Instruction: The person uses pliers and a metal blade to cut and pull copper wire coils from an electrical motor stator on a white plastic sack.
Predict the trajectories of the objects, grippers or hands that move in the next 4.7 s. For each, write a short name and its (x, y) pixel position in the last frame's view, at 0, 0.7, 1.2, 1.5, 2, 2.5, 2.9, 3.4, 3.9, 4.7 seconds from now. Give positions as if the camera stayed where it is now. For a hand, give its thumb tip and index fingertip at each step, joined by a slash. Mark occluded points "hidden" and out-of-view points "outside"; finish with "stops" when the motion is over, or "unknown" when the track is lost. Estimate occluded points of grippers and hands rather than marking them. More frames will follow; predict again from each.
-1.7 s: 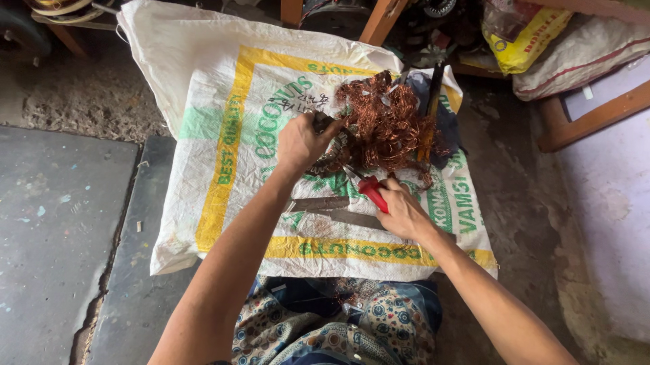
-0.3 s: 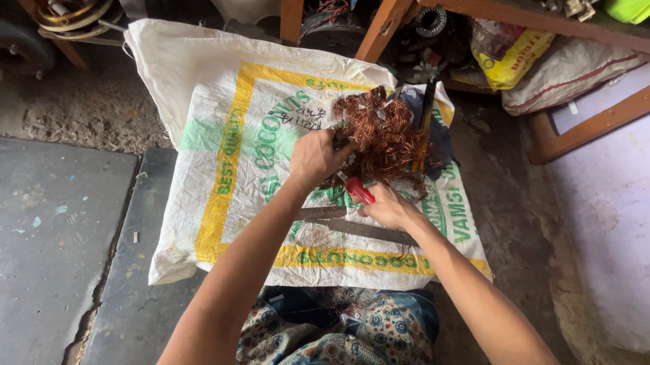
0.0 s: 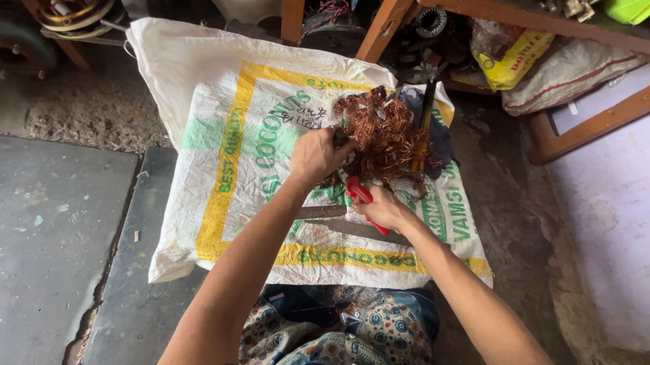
red-handled pliers: (361, 195) (357, 193) (355, 193) (363, 198) (359, 190) (376, 203) (363, 195) (386, 200) (366, 201) (356, 211)
left hand: (355, 144)/(328, 149) (355, 142)/(327, 146) (353, 145)/(329, 148) (350, 146)/(327, 150) (351, 137)/(327, 144) (349, 138)/(328, 144) (350, 138)/(327, 145) (344, 135)/(319, 146) (347, 141)/(322, 147) (348, 139)/(322, 146)
right hand: (355, 208)/(361, 203) (338, 212)/(363, 207) (341, 214)/(365, 209) (357, 214)/(364, 211) (361, 205)/(365, 205) (371, 216)/(373, 214) (360, 202)/(363, 203) (377, 206)/(378, 208) (356, 206)/(355, 205) (371, 222)/(366, 205)

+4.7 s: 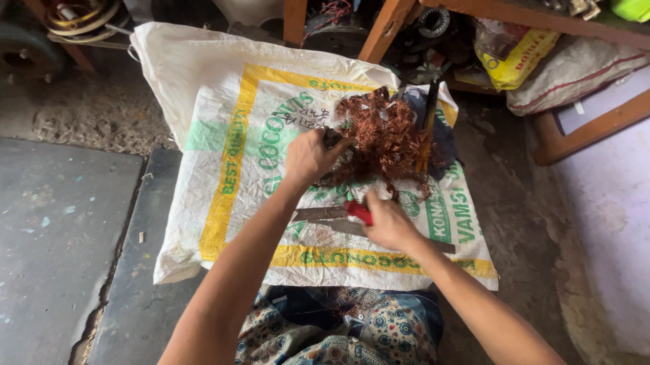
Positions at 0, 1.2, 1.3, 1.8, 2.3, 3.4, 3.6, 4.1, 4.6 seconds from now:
red-handled pliers: (359, 212) (371, 199) (369, 203) (373, 197) (371, 200) (360, 196) (356, 190) (357, 190) (366, 193)
right hand: (373, 222)/(369, 206) (386, 220)/(377, 211) (384, 222)/(372, 214) (378, 218)/(366, 205) (371, 217)/(364, 209) (354, 202)/(358, 201) (344, 206)/(367, 206) (344, 207)/(368, 207) (357, 200)/(372, 207)

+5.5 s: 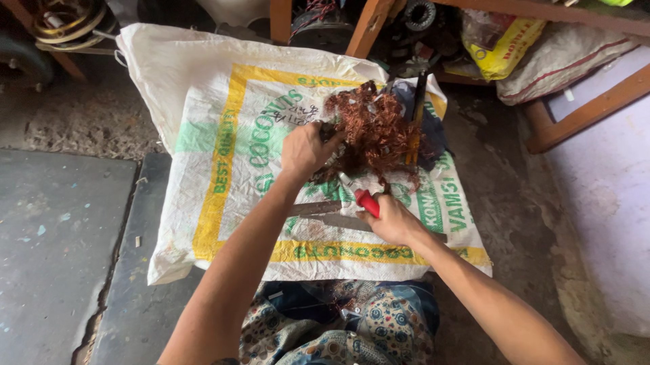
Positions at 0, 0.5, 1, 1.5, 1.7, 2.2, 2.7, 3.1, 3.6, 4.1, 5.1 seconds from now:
red-handled pliers: (368, 203) (364, 195) (361, 195) (354, 188) (356, 187) (359, 201) (367, 197) (348, 187) (379, 181) (353, 196) (374, 199)
left hand: (346, 138)/(318, 145) (345, 138)/(322, 144) (347, 140)/(322, 146) (349, 140)/(326, 142) (348, 140)/(324, 146) (345, 136)/(324, 143) (344, 140)/(317, 147) (344, 140)/(320, 147) (338, 133)/(316, 142) (345, 133)/(321, 144) (335, 129)/(315, 138)
right hand: (363, 216)/(375, 219) (376, 218)/(369, 213) (372, 213)/(366, 212) (360, 203)/(364, 205) (367, 203)/(365, 206) (365, 219)/(359, 218) (387, 215)/(383, 213) (368, 195)/(362, 192) (389, 205)/(387, 203) (367, 211)/(365, 210) (376, 213)/(369, 211)

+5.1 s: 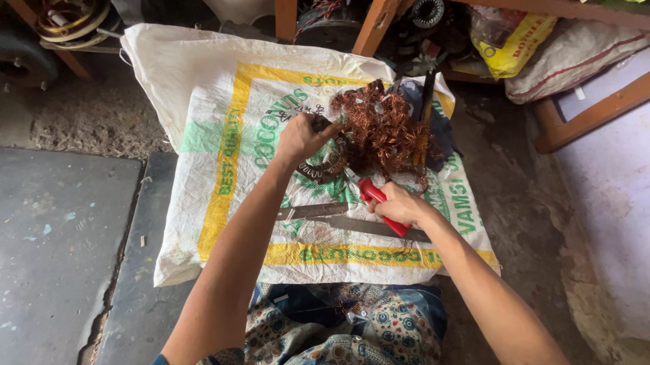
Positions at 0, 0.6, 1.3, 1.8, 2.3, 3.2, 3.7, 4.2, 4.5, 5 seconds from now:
red-handled pliers: (378, 199) (376, 196) (379, 196) (371, 193) (366, 191) (357, 185) (359, 185) (358, 186) (357, 186) (360, 182)
right hand: (380, 213)/(373, 211) (374, 210)/(378, 207) (377, 206)/(379, 199) (375, 205)/(377, 206) (380, 206)/(382, 205) (364, 200)/(369, 205) (360, 201)/(363, 178) (343, 205)/(370, 200) (341, 204)/(364, 203) (360, 192)/(371, 198)

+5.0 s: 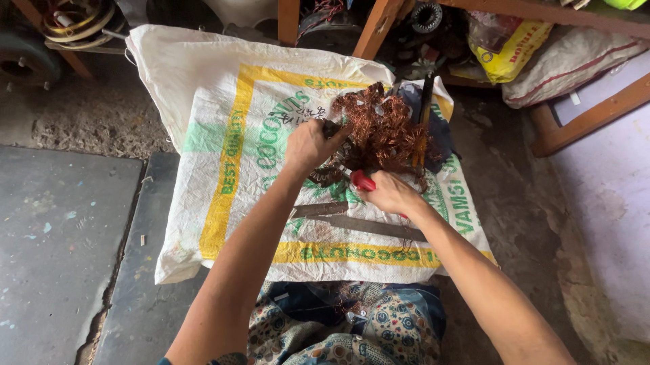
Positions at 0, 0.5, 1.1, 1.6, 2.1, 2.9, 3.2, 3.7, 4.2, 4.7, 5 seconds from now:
red-handled pliers: (364, 182) (375, 178) (385, 206) (366, 207) (377, 207) (377, 199) (381, 192) (369, 186) (350, 175) (373, 192) (374, 208)
ring-shaped motor stator: (328, 154) (330, 154) (333, 154) (328, 152) (324, 156) (326, 154) (325, 152) (315, 149) (313, 154) (322, 155) (322, 155)
left hand: (350, 131)/(322, 139) (351, 133)/(327, 141) (352, 133)/(329, 141) (349, 131)/(325, 141) (342, 130)/(323, 139) (346, 131)/(324, 137) (345, 128)/(321, 135) (329, 123)/(317, 135) (323, 121)/(320, 127) (338, 130)/(316, 143) (336, 128)/(316, 142)
right hand: (364, 193)/(374, 198) (378, 193)/(383, 194) (376, 210)/(380, 217) (357, 208)/(365, 212) (378, 219)/(377, 203) (386, 217)/(371, 207) (392, 210)/(376, 204) (386, 196)/(380, 192) (371, 185)/(368, 184) (379, 217)/(378, 209) (392, 223)/(381, 217)

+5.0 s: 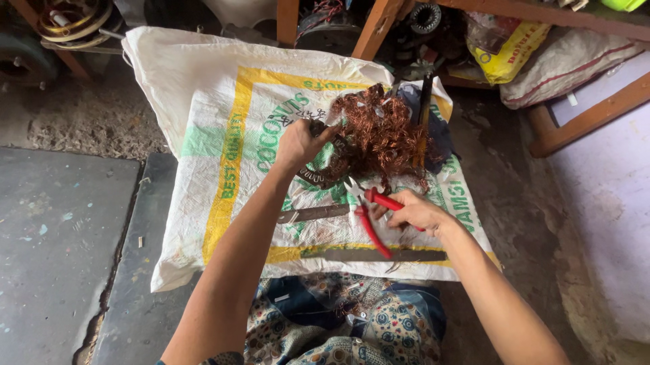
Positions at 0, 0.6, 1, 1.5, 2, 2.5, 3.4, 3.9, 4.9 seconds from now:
red-handled pliers: (374, 211) (369, 198) (388, 190) stops
ring-shaped motor stator: (321, 157) (321, 157) (321, 157) (322, 156) (305, 155) (310, 157) stops
long flat metal file: (376, 255) (376, 255) (376, 255) (386, 272) (417, 174) (416, 164) (415, 168) (417, 174) (443, 173)
left hand: (335, 131)/(314, 144) (337, 131)/(317, 142) (336, 130)/(316, 141) (341, 131)/(319, 137) (303, 123)/(302, 132) (311, 125)/(303, 143) (310, 126)/(303, 143) (314, 127)/(310, 139) (314, 134)/(312, 138)
right hand: (392, 226)/(380, 219) (377, 215)/(382, 210) (392, 199)/(399, 186) (385, 264)/(377, 253) (415, 182)/(413, 183) (403, 185)/(403, 184) (401, 188)/(404, 187) (395, 190)/(399, 192) (400, 198)/(415, 195)

